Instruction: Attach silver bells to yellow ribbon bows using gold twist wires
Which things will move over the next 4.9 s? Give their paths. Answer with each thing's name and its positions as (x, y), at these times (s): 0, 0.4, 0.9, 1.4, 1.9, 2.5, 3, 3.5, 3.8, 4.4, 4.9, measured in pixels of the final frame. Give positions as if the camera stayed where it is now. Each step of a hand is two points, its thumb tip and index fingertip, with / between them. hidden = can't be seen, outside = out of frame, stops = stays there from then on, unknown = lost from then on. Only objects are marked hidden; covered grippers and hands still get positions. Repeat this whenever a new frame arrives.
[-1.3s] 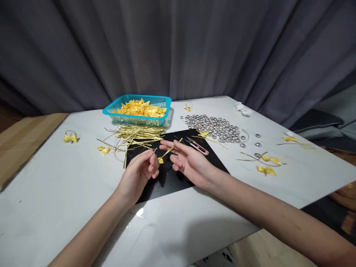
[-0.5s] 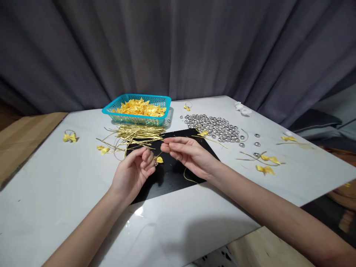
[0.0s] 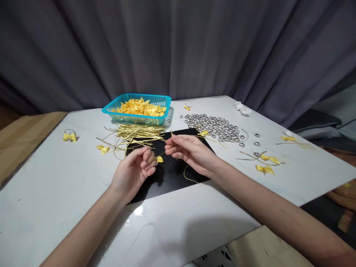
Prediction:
left hand: (148, 148)/(144, 160) (159, 156)/(152, 174) (163, 159)/(163, 176) (165, 161)/(162, 178) (161, 161)/(155, 175) (163, 159)/(156, 175) (162, 159)/(156, 174) (154, 152)/(151, 152) (158, 162)/(154, 164) (162, 160)/(159, 153) (167, 159)/(164, 157)
right hand: (171, 137)/(168, 143) (166, 152)/(171, 161) (163, 160)/(170, 166) (161, 162)/(168, 169) (165, 160)/(170, 166) (157, 163)/(164, 162) (161, 162)/(163, 164) (168, 153)/(170, 156) (166, 168)/(166, 170) (164, 159)/(164, 161) (165, 158)/(165, 162)

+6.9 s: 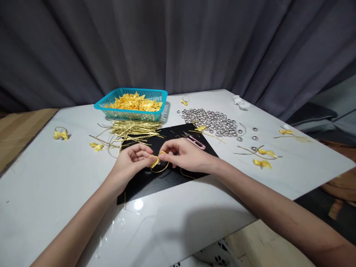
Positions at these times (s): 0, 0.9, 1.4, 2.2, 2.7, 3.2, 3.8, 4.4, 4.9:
left hand: (159, 158)/(152, 154) (162, 158)/(156, 165) (162, 158)/(157, 167) (163, 160)/(160, 166) (165, 160)/(161, 168) (168, 163)/(163, 172) (162, 157)/(157, 163) stops
right hand: (157, 157)/(160, 160) (162, 155)/(163, 153) (162, 157)/(163, 159) (166, 156)/(167, 159) (166, 160)/(166, 161) (169, 163)/(169, 166) (162, 156)/(160, 156) (165, 157)/(162, 159) (160, 160)/(163, 158)

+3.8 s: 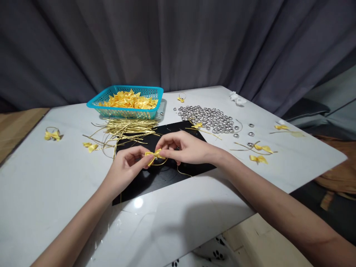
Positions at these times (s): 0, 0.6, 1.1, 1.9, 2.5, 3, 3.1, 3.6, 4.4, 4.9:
yellow ribbon bow with silver bell and gold wire loop: (155, 156) (152, 157) (153, 156) (144, 147) (151, 154) (148, 151) (147, 151) (148, 151) stops
left hand: (158, 155)/(153, 161) (157, 156)/(154, 163) (158, 156)/(154, 163) (145, 148)/(143, 152) (154, 153)/(150, 158) (149, 151)/(147, 157) (148, 150)/(146, 157) (148, 151)/(147, 158) stops
right hand: (158, 155)/(156, 154) (161, 156)/(158, 158) (156, 158)/(158, 156) (158, 156)/(157, 156) (175, 147)/(173, 148) (173, 146)/(172, 149) (173, 150)/(170, 152) (177, 199)/(167, 194) (203, 254)/(189, 241) (202, 256)/(189, 257)

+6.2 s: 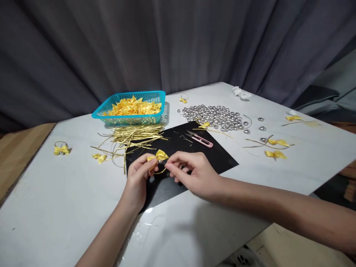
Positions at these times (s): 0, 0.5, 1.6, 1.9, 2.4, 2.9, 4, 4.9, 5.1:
yellow ribbon bow with silver bell and gold wire loop: (159, 157) (159, 157) (158, 158) (159, 159) (161, 159) (162, 160) (161, 161) (164, 162) (164, 162)
thin gold string: (179, 175) (184, 185) (180, 180) (179, 180) (180, 180) (179, 180) (181, 182) stops
left hand: (158, 159)/(156, 165) (159, 159)/(158, 164) (160, 160)/(158, 164) (160, 161)/(158, 167) (161, 160)/(159, 168) (162, 162)/(161, 170) (163, 163)/(160, 169) (167, 165)/(164, 170) (166, 165)/(164, 171)
right hand: (166, 166)/(167, 171) (166, 164)/(167, 169) (168, 162)/(165, 165) (168, 162)/(164, 164) (170, 164)/(166, 167) (170, 164)/(165, 167) (172, 164)/(167, 169) (175, 164)/(169, 168) (176, 163)/(169, 168)

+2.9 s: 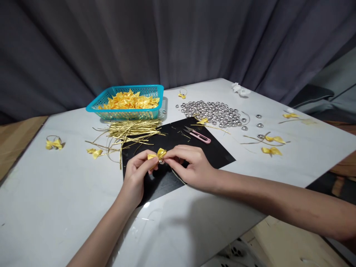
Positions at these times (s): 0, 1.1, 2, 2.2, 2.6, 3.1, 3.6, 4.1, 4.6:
right hand: (167, 159)/(162, 163) (169, 159)/(164, 164) (172, 159)/(165, 163) (173, 158)/(166, 162) (174, 157)/(165, 161) (174, 158)/(165, 162) (172, 158)/(164, 160) (173, 159)/(164, 164) (175, 157)/(166, 165)

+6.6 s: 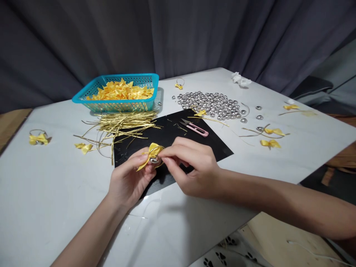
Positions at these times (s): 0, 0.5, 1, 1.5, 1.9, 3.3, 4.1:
left hand: (150, 156)/(150, 156) (155, 159)/(151, 163) (159, 161)/(152, 170) (151, 158)/(149, 163) (153, 156)/(148, 164) (154, 156)/(147, 163) (155, 156)/(151, 164)

